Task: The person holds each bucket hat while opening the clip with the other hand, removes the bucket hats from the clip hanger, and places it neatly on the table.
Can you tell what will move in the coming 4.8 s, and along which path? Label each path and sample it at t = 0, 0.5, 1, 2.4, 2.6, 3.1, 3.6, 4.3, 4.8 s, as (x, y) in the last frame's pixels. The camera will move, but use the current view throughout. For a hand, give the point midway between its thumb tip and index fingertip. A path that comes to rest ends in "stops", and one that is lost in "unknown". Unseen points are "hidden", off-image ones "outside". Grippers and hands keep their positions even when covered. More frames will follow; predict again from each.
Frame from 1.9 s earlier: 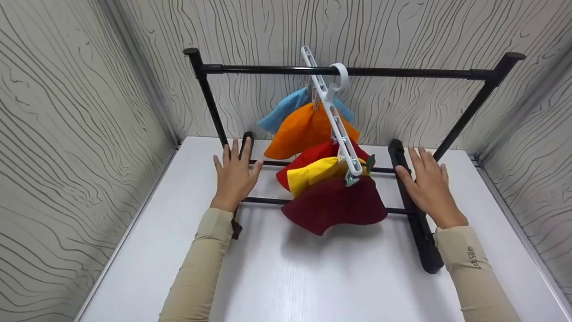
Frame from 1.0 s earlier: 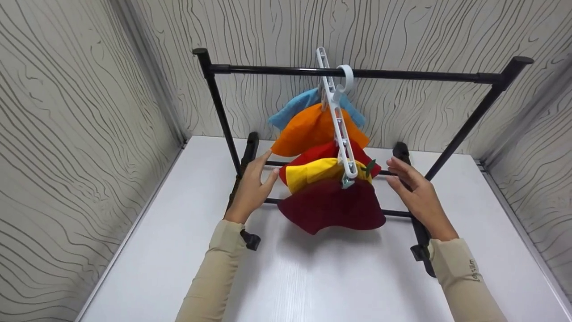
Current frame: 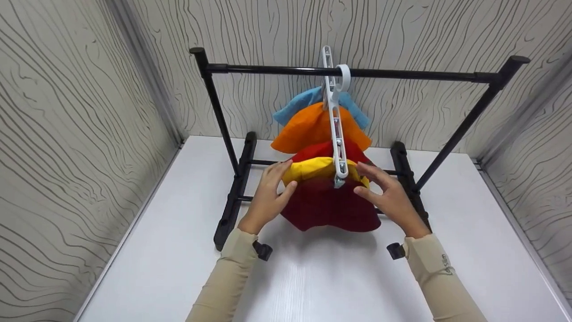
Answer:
left hand: (301, 179) (309, 184) (320, 188) (333, 193) stops
right hand: (362, 185) (354, 186) (349, 186) (345, 183) stops

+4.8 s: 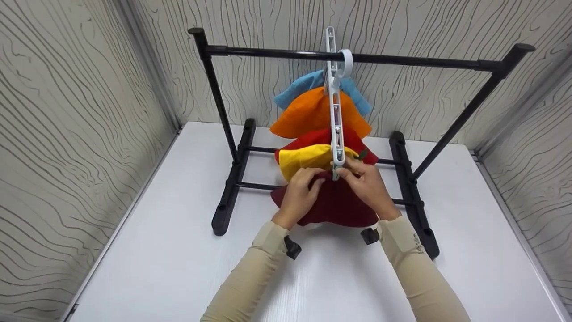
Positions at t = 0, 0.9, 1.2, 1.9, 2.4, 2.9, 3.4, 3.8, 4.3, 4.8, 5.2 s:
maroon bucket hat: (332, 201) (332, 204) (332, 205) (330, 206) (328, 206) (325, 208) (321, 209) (318, 208) (315, 207) (308, 205) (303, 206)
left hand: (332, 183) (333, 185) (333, 187) (332, 189) (330, 190) (326, 191) (317, 193) (314, 193) (313, 191) (307, 189) (302, 189)

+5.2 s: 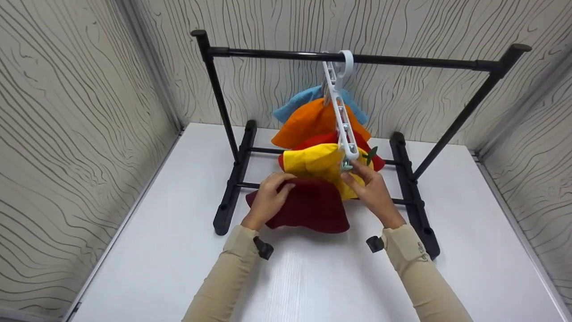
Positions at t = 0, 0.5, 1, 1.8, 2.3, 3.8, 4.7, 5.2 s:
maroon bucket hat: (305, 205) (298, 205) (287, 201) (266, 192) (252, 188) (225, 181) (210, 186) (208, 191)
left hand: (303, 189) (297, 188) (285, 185) (259, 178) (242, 175) (201, 175) (182, 183) (177, 190)
right hand: (349, 175) (349, 176) (350, 178) (349, 181) (349, 181) (355, 191) (357, 194) (357, 198)

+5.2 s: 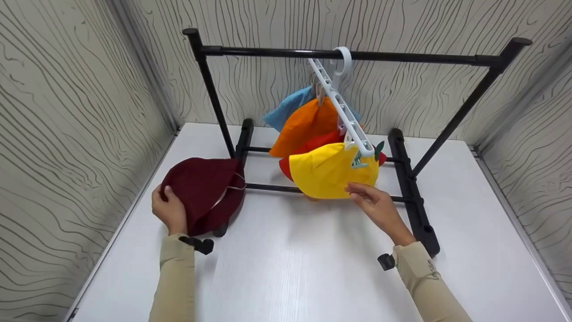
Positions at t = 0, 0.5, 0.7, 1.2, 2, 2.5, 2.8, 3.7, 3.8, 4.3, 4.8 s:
maroon bucket hat: (204, 193) (204, 197) (205, 198) (206, 200) (210, 200) (201, 206) stops
left hand: (173, 193) (172, 197) (174, 199) (182, 205) (201, 187) (225, 170) (246, 162) (287, 156) (290, 155) (304, 153) (312, 154)
right hand: (356, 197) (354, 200) (353, 201) (352, 202) (359, 200) (379, 184) (390, 174) (386, 154) (385, 152) (376, 146) (367, 147)

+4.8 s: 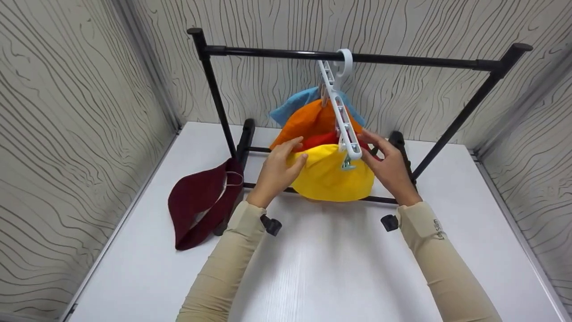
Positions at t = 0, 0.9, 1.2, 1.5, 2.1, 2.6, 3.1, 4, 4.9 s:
left hand: (312, 154) (321, 160) (324, 160) (327, 160) (330, 163) (332, 162) (333, 164) stops
right hand: (367, 148) (359, 148) (355, 148) (354, 147) (352, 147) stops

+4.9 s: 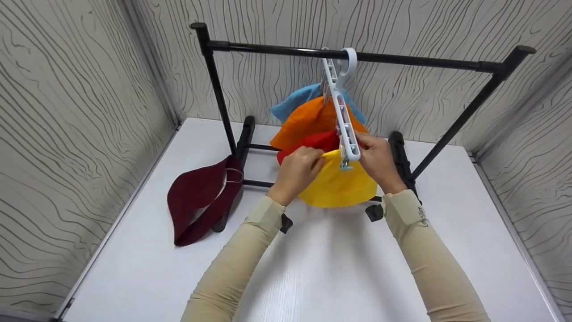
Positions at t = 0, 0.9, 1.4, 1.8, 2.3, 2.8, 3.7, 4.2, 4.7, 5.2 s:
yellow bucket hat: (335, 180) (334, 182) (334, 182) (333, 183) (332, 185) (331, 187) (327, 191) (323, 194) (320, 198) (317, 200)
left hand: (333, 165) (333, 168) (332, 168) (332, 168) (331, 171) (330, 173) (324, 175) (319, 178) (314, 180) (309, 181)

